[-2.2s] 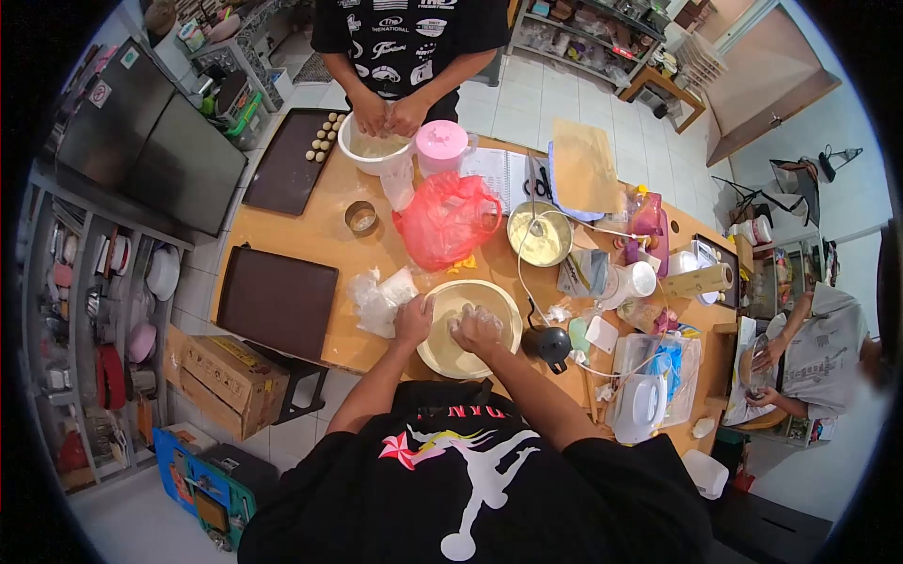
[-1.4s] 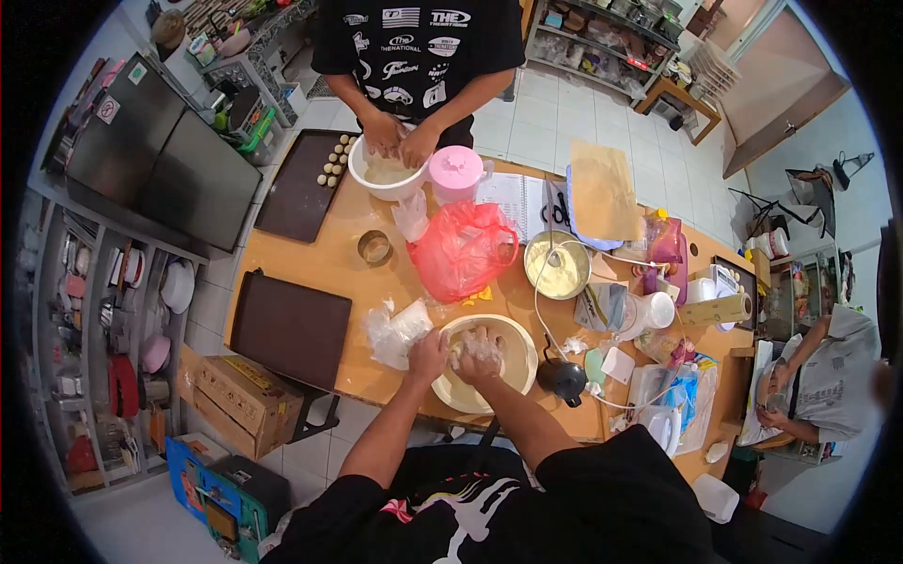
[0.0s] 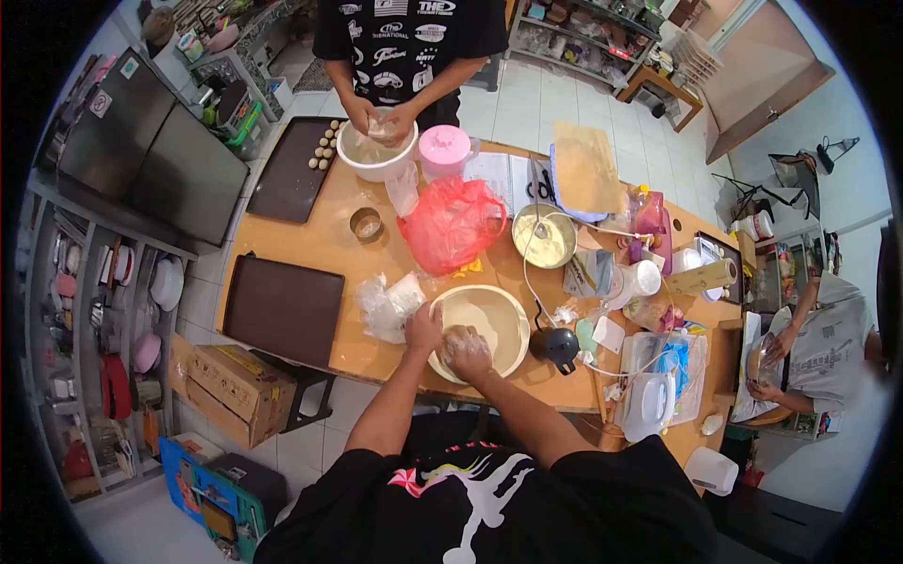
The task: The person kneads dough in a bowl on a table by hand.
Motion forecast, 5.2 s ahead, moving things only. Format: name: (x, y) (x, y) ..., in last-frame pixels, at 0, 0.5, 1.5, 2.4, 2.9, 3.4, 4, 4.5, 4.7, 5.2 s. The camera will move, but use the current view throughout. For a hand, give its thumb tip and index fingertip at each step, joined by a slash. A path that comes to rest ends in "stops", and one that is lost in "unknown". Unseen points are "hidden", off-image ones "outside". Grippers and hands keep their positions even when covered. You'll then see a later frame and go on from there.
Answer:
lump of pale dough: (460, 345) (465, 330) (472, 354) (477, 342) (474, 337) (475, 359) (471, 348) (471, 337) stops
right hand: (442, 344)/(449, 338) (458, 309)/(464, 309) (459, 361)/(461, 347) (463, 333)/(473, 328) (464, 318)/(474, 317) (476, 358)/(483, 347) (454, 347)/(462, 337) (456, 320)/(465, 323) (457, 313)/(466, 318) (471, 328)/(477, 325)

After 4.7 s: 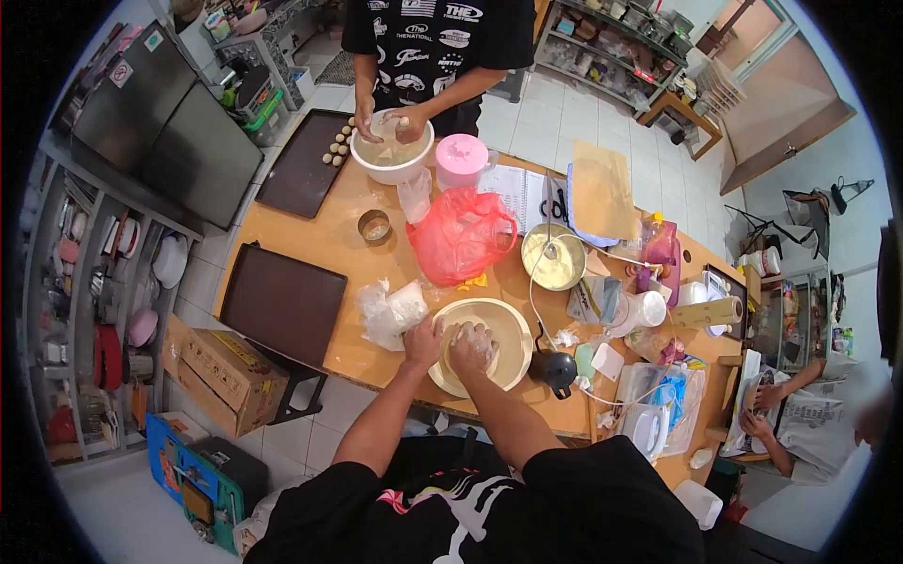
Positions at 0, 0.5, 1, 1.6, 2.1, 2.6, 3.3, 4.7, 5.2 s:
lump of pale dough: (468, 348) (469, 355) (475, 368) (472, 348) (470, 342) (465, 353) (464, 342) stops
right hand: (458, 327)/(466, 332) (470, 344)/(476, 341) (457, 359)/(473, 359) (455, 336)/(463, 338) (483, 310)/(484, 316) (486, 351)/(486, 342) (448, 331)/(470, 332) (440, 347)/(441, 355) (464, 334)/(474, 333)

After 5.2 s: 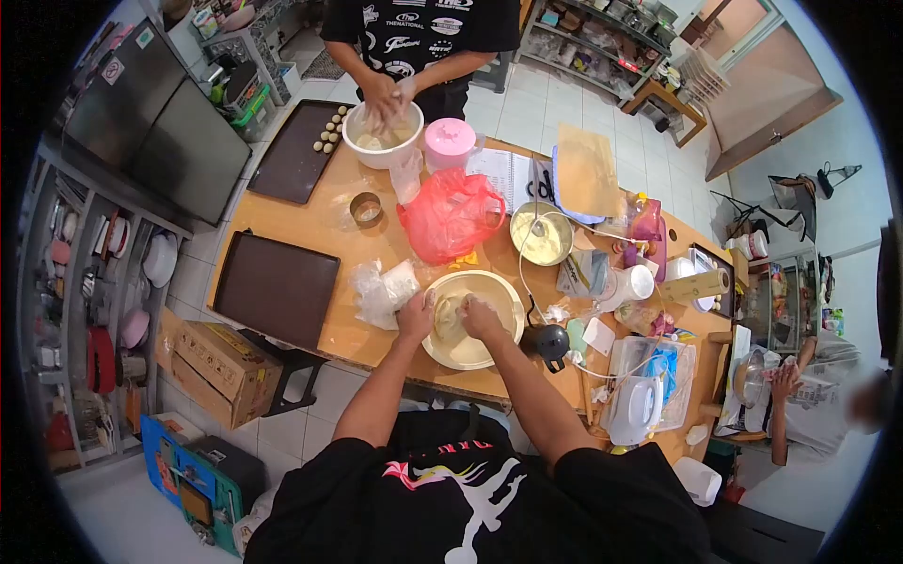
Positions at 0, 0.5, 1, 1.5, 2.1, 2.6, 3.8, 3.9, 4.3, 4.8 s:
lump of pale dough: (453, 319) (451, 313) (458, 311) (452, 333) (452, 339) (464, 326) (464, 318) (463, 324) (472, 347) (469, 329)
right hand: (457, 310)/(466, 309) (455, 299)/(464, 292) (473, 291)/(480, 292) (458, 336)/(451, 327) (432, 345)/(443, 327) (455, 317)/(463, 316) (472, 290)/(476, 297) (468, 301)/(472, 307) (464, 340)/(469, 339) (451, 324)/(460, 322)

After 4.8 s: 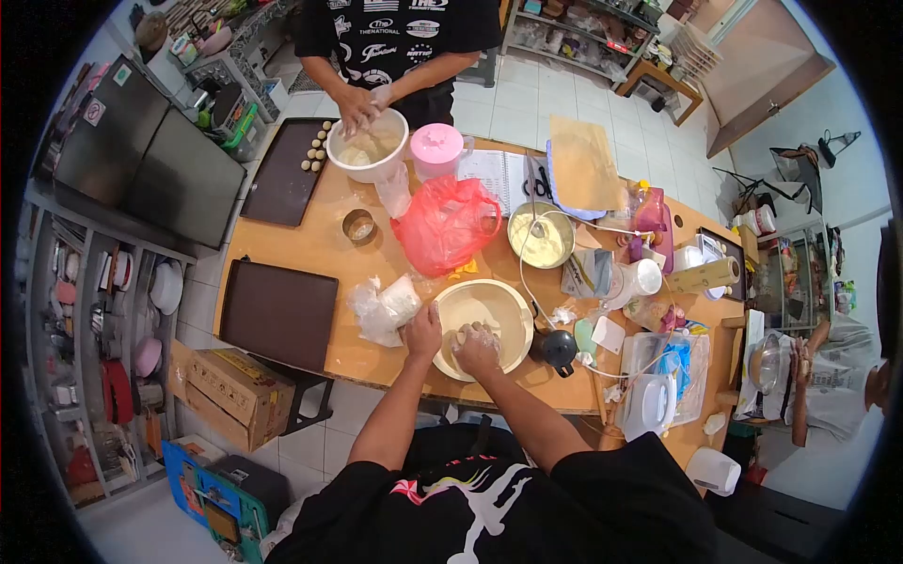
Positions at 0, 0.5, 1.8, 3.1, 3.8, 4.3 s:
lump of pale dough: (473, 341) (468, 327) (466, 333) (466, 317) (462, 337) (466, 320)
right hand: (454, 337)/(464, 334) (459, 309)/(470, 310) (473, 328)/(478, 327) (482, 287)/(480, 294) (449, 332)/(456, 321) (453, 309)/(462, 309)

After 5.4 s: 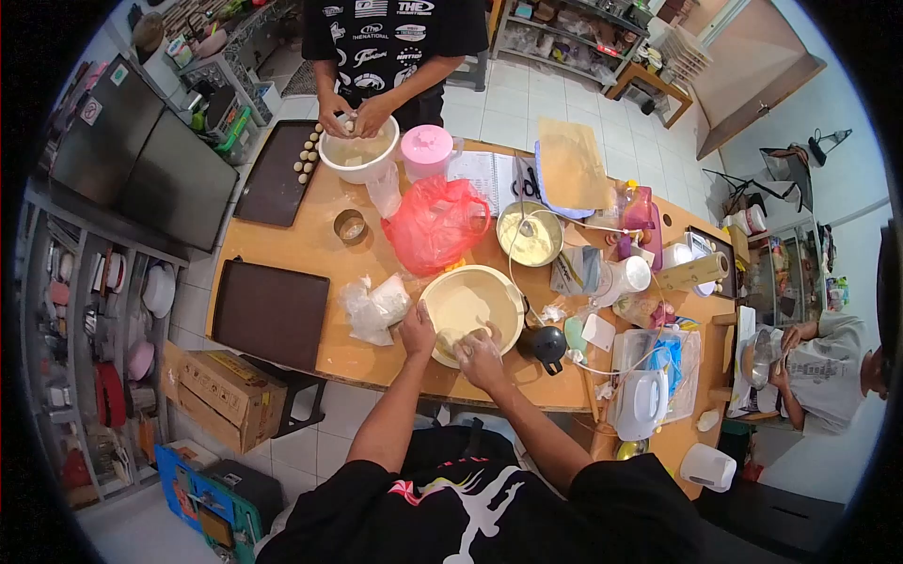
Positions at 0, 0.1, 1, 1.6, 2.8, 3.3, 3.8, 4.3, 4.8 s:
lump of pale dough: (467, 343) (473, 351) (454, 329) (455, 326) (455, 337) (463, 327) (457, 329) (457, 348) (458, 333)
right hand: (455, 350)/(461, 345) (464, 359)/(470, 347) (455, 338)/(468, 324) (453, 329)/(466, 316) (455, 336)/(460, 332) (460, 328)/(465, 331) (453, 304)/(455, 298) (464, 364)/(464, 358) (454, 341)/(459, 339)

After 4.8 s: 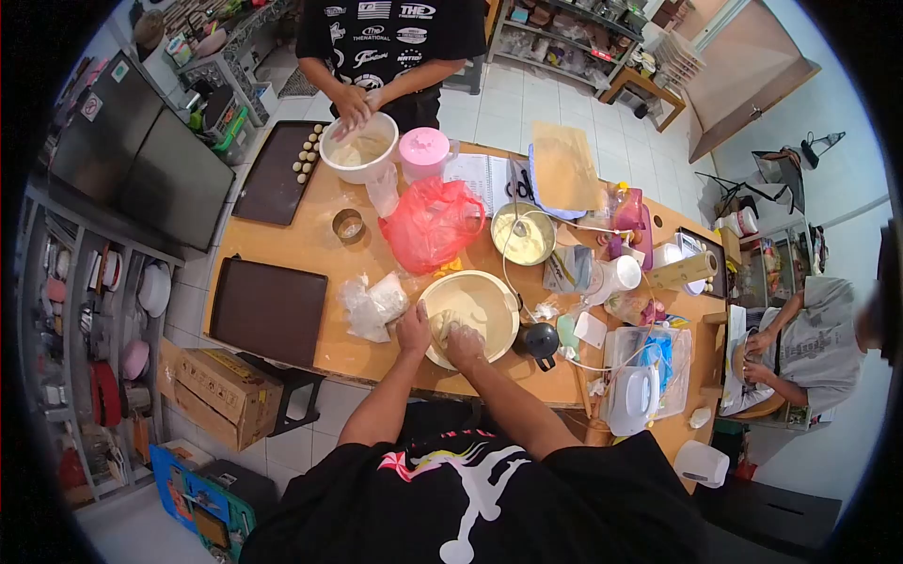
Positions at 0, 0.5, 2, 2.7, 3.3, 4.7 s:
right hand: (450, 338)/(454, 336) (477, 316)/(476, 315) (448, 325)/(459, 325) (466, 325)/(472, 324) (437, 317)/(436, 334) (447, 319)/(455, 299)

